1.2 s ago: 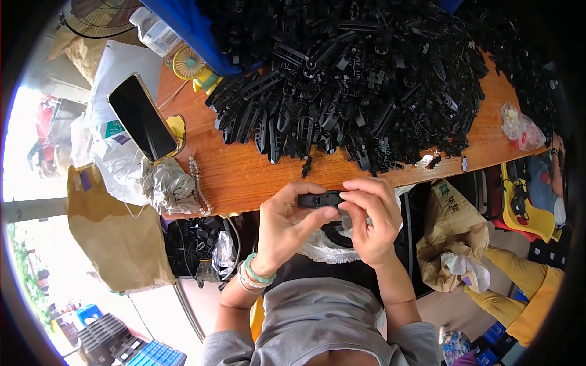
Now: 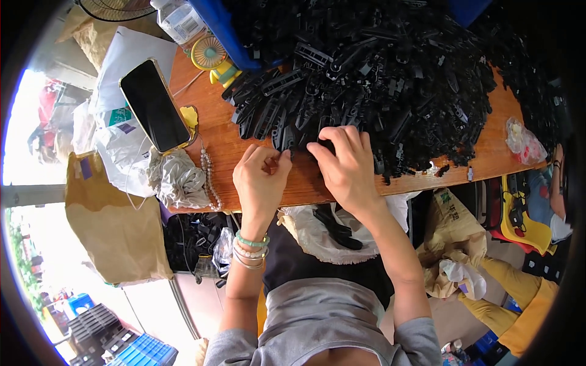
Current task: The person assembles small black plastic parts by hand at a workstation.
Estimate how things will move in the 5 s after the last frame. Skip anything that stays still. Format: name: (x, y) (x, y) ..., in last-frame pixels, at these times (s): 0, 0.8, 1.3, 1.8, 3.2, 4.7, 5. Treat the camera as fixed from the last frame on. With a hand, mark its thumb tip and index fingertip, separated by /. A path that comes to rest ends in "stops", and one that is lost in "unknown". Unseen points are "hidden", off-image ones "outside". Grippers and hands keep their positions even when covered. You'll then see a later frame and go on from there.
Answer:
long black plastic shell: (288, 138) (306, 176) (306, 191) (332, 211) hidden hidden hidden
long black plastic shell: (278, 129) (278, 129) (278, 129) (278, 129) (307, 188) hidden hidden
long black plastic shell: hidden hidden hidden hidden (308, 133) (287, 146) (274, 154)
left hand: (285, 153)/(278, 158) (294, 185)/(299, 163) (309, 202)/(309, 179) (330, 219)/(329, 206) (306, 197)/(299, 181) (278, 147)/(278, 139) (268, 166)/(260, 154)
right hand: (320, 159)/(315, 145) (325, 176)/(323, 167) (330, 194)/(328, 183) (345, 222)/(347, 200) (325, 185)/(326, 176) (323, 178)/(321, 166) (331, 181)/(329, 168)

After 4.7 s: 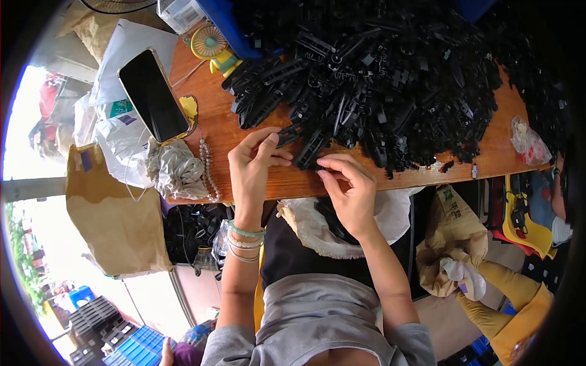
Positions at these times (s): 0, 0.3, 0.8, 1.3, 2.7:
long black plastic shell: (286, 136) (272, 144) (315, 185) (320, 188) hidden
small gray plastic insert: hidden (322, 173) (327, 183) (330, 186) hidden
left hand: (277, 138)/(278, 130) (266, 157)/(258, 145) (309, 194)/(304, 176) (316, 197)/(309, 178) (291, 160)/(293, 138)
right hand: (323, 170)/(321, 157) (331, 173)/(329, 160) (335, 184)/(334, 174) (340, 189)/(341, 181) (341, 163)/(343, 155)

